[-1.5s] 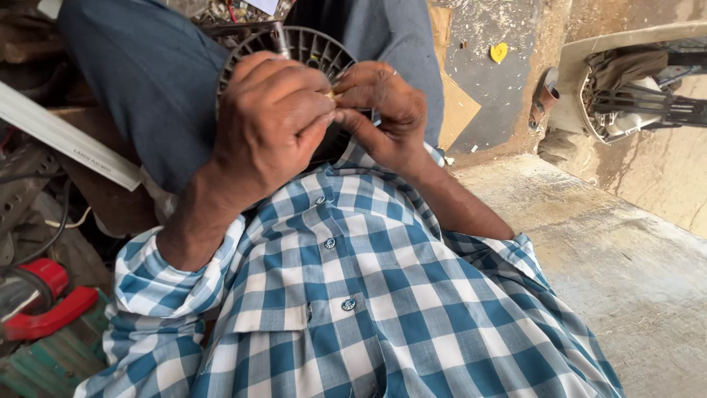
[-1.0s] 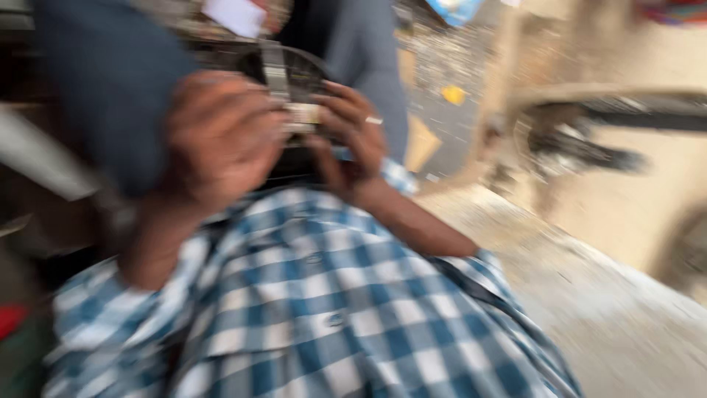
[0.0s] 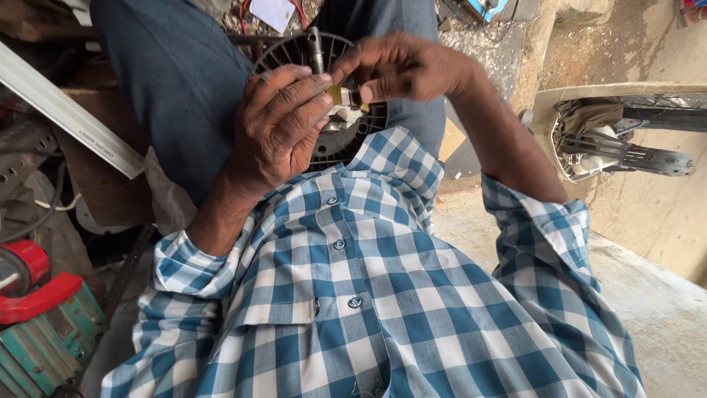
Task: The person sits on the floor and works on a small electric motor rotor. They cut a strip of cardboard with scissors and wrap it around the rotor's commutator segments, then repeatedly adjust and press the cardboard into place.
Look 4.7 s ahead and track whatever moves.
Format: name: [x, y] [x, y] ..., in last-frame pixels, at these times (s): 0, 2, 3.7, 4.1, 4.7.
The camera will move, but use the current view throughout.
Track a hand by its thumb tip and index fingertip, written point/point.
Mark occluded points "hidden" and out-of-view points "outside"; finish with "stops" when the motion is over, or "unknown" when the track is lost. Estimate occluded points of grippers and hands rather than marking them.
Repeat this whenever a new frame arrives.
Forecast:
left hand: [331, 118]/[330, 99] [337, 64]/[320, 60] [339, 154]/[331, 151] [330, 62]/[320, 62] [315, 72]/[311, 74]
right hand: [360, 97]/[333, 83] [358, 15]/[361, 13] [426, 115]/[435, 110] [366, 30]/[369, 33] [361, 61]/[371, 62]

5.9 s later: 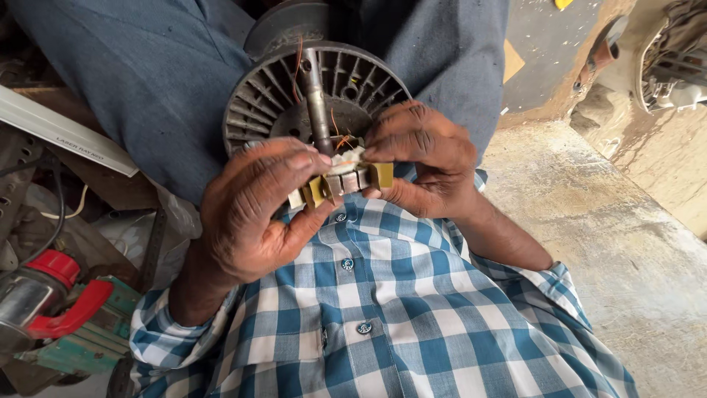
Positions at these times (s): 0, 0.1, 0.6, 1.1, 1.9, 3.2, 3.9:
motor rotor with metal shaft and yellow cardboard inserts: [342, 180] [344, 184] [349, 198] [357, 199] [345, 189] [328, 104] [340, 120]
left hand: [338, 202]/[304, 160] [340, 210]/[305, 171] [332, 175]/[325, 127] [351, 178]/[351, 139] [290, 151]/[302, 153] [333, 46]/[314, 32] [343, 144]/[332, 129]
right hand: [376, 197]/[379, 157] [374, 196]/[376, 163] [384, 204]/[381, 177] [389, 207]/[386, 181] [387, 199]/[370, 167] unknown

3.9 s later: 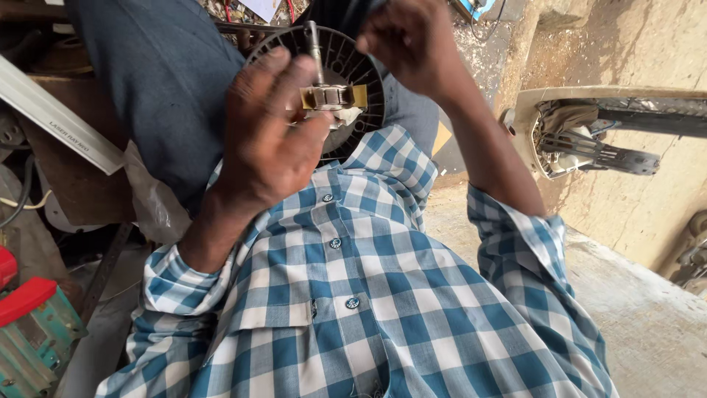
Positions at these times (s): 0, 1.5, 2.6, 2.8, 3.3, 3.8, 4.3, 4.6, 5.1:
motor rotor with metal shaft and yellow cardboard inserts: [327, 98] [327, 88] [306, 100] [334, 98] [313, 103] [316, 102] [332, 96] [326, 103] [317, 100]
left hand: [328, 123]/[322, 103] [326, 104]/[339, 87] [339, 56]/[330, 46] [347, 107]/[345, 96] [325, 78]/[326, 72] [333, 66]/[322, 51] [330, 62]/[319, 56] [332, 63]/[327, 58] [322, 72]/[320, 67]
right hand: [355, 37]/[366, 37] [351, 99]/[349, 83] [355, 89]/[347, 78] [375, 125]/[379, 122] [344, 122]/[355, 122] [359, 51]/[357, 46] [351, 25]/[355, 20] [371, 129]/[371, 123] [343, 126]/[357, 123]

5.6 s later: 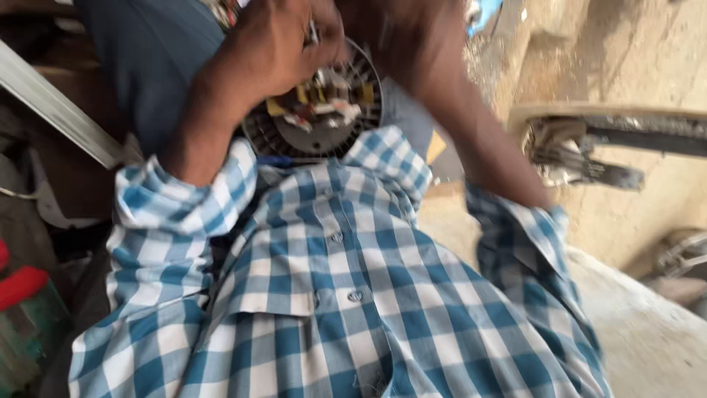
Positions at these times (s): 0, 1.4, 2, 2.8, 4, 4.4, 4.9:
motor rotor with metal shaft and yellow cardboard inserts: [317, 102] [337, 90] [334, 115] [335, 110] [335, 96] [333, 99] [321, 95]
left hand: [345, 59]/[333, 52] [353, 56]/[360, 39] [336, 143]/[306, 62] [346, 148]/[319, 72] [320, 68]/[313, 59] [319, 73]/[317, 67] [342, 56]/[340, 54]
right hand: [364, 48]/[373, 44] [364, 148]/[369, 142] [365, 147]/[365, 93] [361, 131]/[358, 95] [353, 84]/[346, 79] [357, 141]/[361, 131] [342, 122]/[343, 115]

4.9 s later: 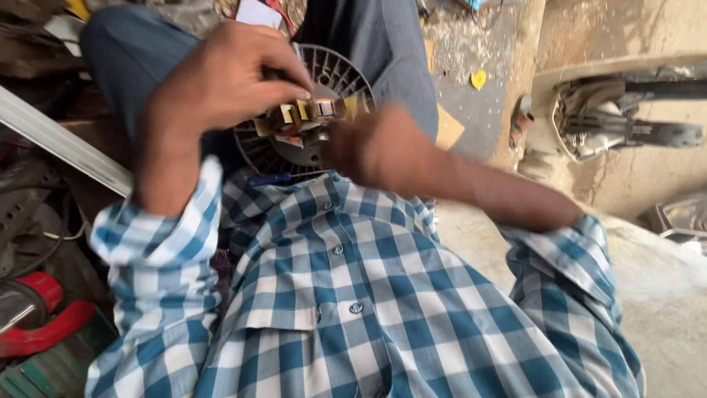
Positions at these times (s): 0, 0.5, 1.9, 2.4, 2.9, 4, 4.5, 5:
motor rotor with metal shaft and yellow cardboard inserts: [309, 113] [316, 115] [311, 117] [324, 116] [311, 115] [322, 120] [319, 126] [322, 118]
left hand: [323, 73]/[321, 70] [322, 58]/[312, 51] [301, 52]/[299, 52] [340, 130]/[331, 125] [327, 48]/[304, 49] [319, 139]/[317, 125] [331, 127]/[343, 126] [314, 123]/[305, 110]
right hand: [336, 133]/[336, 127] [335, 50]/[343, 48] [372, 146]/[367, 152] [415, 179]/[435, 178] [338, 22]/[350, 22] [359, 87]/[366, 76] [349, 174]/[351, 170] [359, 84]/[389, 55]

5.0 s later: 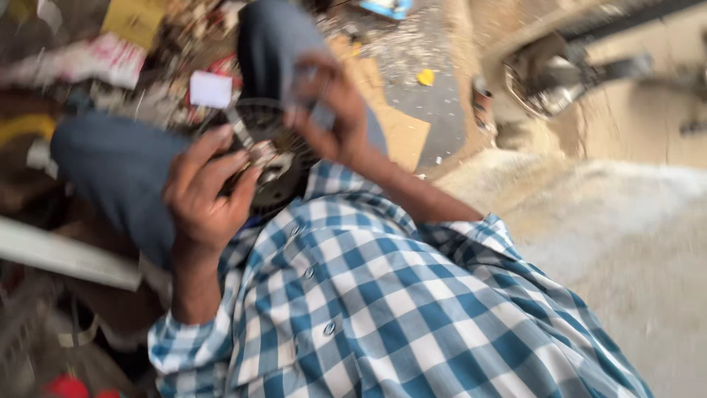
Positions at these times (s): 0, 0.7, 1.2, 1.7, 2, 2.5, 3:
motor rotor with metal shaft and yellow cardboard inserts: [261, 155] [239, 155] [241, 150] [236, 151] [236, 150] [242, 141] [247, 146]
left hand: [256, 161]/[241, 152] [239, 161]/[225, 154] [240, 162]/[226, 153] [232, 186]/[220, 168] [230, 174]/[218, 172] [235, 167]/[227, 168] [130, 161]/[115, 145]
right hand: [282, 113]/[296, 80] [259, 159]/[256, 140] [257, 170]/[255, 141] [258, 163]/[261, 133] [262, 161]/[265, 130] [264, 153]/[268, 125] [287, 138]/[278, 93]

